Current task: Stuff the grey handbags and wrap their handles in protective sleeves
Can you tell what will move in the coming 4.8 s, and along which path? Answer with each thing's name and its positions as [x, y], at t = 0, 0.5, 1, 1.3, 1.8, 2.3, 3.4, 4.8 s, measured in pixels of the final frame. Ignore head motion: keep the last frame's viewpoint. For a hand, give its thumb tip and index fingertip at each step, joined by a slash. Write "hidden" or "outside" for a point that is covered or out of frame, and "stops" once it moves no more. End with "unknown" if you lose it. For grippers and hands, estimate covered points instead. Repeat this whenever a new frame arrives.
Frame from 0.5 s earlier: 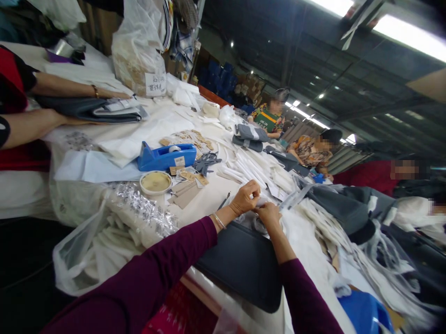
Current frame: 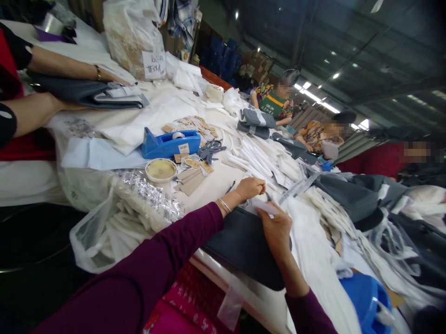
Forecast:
translucent wrapping strip: [262, 206] [246, 230] [247, 237] [249, 242] [243, 250] [244, 245] [248, 236] [254, 224]
left hand: [260, 189]/[263, 193] [258, 200]/[261, 201] [261, 209]/[266, 216] [245, 242]/[258, 242] [243, 252]/[258, 242] [243, 257]/[260, 243] [237, 254]/[251, 251] [226, 260]/[240, 257]
right hand: [261, 210]/[256, 207] [249, 242]/[239, 236] [248, 259]/[236, 244] [258, 279]/[252, 264] [250, 302]/[246, 286] [237, 300]/[229, 295] [227, 293]/[215, 284] [246, 242]/[246, 245]

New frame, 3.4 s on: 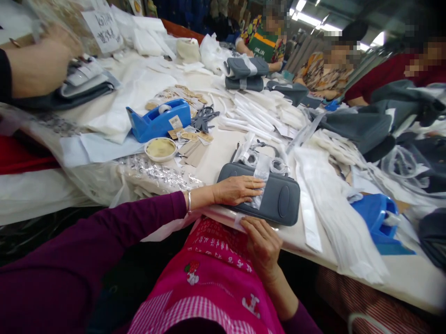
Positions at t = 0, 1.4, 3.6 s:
translucent wrapping strip: [259, 184] [260, 174] [258, 182]
left hand: [253, 200]/[264, 195] [244, 207]/[255, 202] [244, 212]/[256, 208]
right hand: [251, 229]/[239, 225] [259, 191]/[259, 193] unknown

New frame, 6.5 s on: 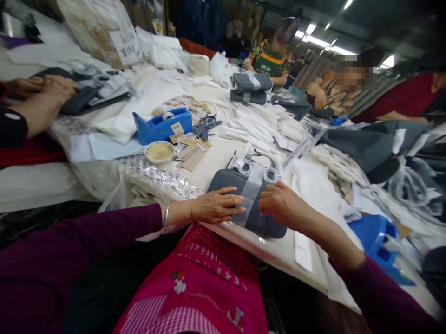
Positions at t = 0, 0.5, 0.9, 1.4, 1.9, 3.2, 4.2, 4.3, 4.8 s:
brown paper hang tag: hidden hidden hidden hidden [198, 147] [213, 115] hidden hidden [271, 161]
left hand: [232, 218]/[246, 213] [231, 216]/[240, 212] [230, 218]/[242, 212] [220, 217]/[220, 217] [221, 210]/[226, 207] [207, 106]/[207, 106] [278, 154]/[280, 155] [275, 163]/[278, 163] [267, 164]/[272, 160]
right hand: [266, 208]/[269, 217] [243, 197]/[246, 201] [239, 197]/[243, 200] unknown

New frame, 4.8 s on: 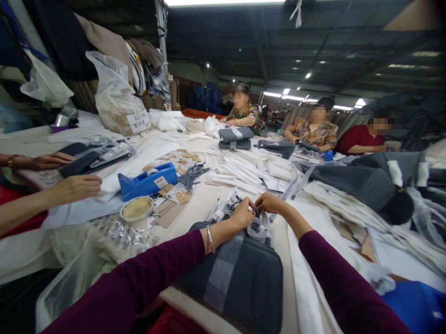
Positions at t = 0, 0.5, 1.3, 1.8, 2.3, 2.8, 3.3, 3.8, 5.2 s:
grey handbag: [233, 276] [233, 276] [233, 276] [233, 276] [233, 276] [233, 276] [233, 276] [233, 276] [258, 263]
brown paper hang tag: [254, 210] [258, 211] [257, 211] [257, 208] [265, 209] [259, 205] [264, 206] [268, 206] hidden
left hand: [250, 214]/[255, 209] [253, 213]/[253, 206] [249, 211]/[253, 212] [250, 210]/[250, 210] [256, 209]/[256, 210] [246, 207]/[243, 199] [250, 208]/[253, 196] [248, 200]/[258, 195] [281, 225]/[288, 227]
right hand: [260, 212]/[256, 212] [260, 212]/[258, 213] [262, 212]/[259, 212] [259, 212]/[257, 211] [265, 204]/[261, 203] [262, 204]/[263, 207] [253, 208]/[253, 211] [263, 210]/[259, 210] [278, 263]/[270, 248]

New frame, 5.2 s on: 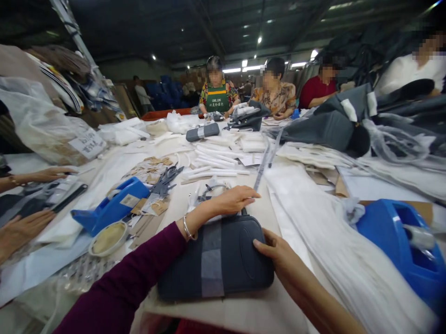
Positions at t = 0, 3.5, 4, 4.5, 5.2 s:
grey handbag: [216, 257] hidden hidden hidden [206, 265]
white foam sheet: hidden hidden hidden [218, 159] [349, 298]
right hand: [254, 240]/[250, 227] [232, 158]/[227, 151] [217, 155]/[217, 147] [218, 144]/[214, 142] [318, 244]/[319, 218]

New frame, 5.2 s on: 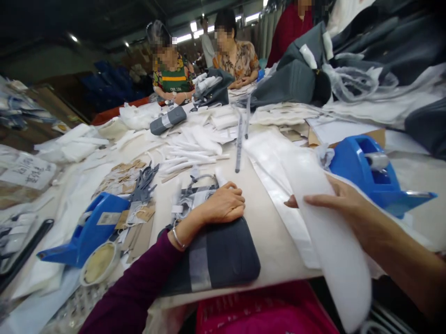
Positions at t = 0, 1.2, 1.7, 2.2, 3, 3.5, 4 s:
grey handbag: [208, 250] [210, 250] [211, 251] [210, 252] [207, 255] [183, 270] [154, 288]
white foam sheet: [331, 232] [269, 254] [267, 249] [248, 232] hidden hidden hidden
right hand: [299, 197]/[296, 173] [232, 207]/[231, 207] [287, 254]/[264, 245] [248, 236]/[253, 237] [249, 242]/[252, 250] [113, 234]/[73, 233] [128, 225]/[131, 221]

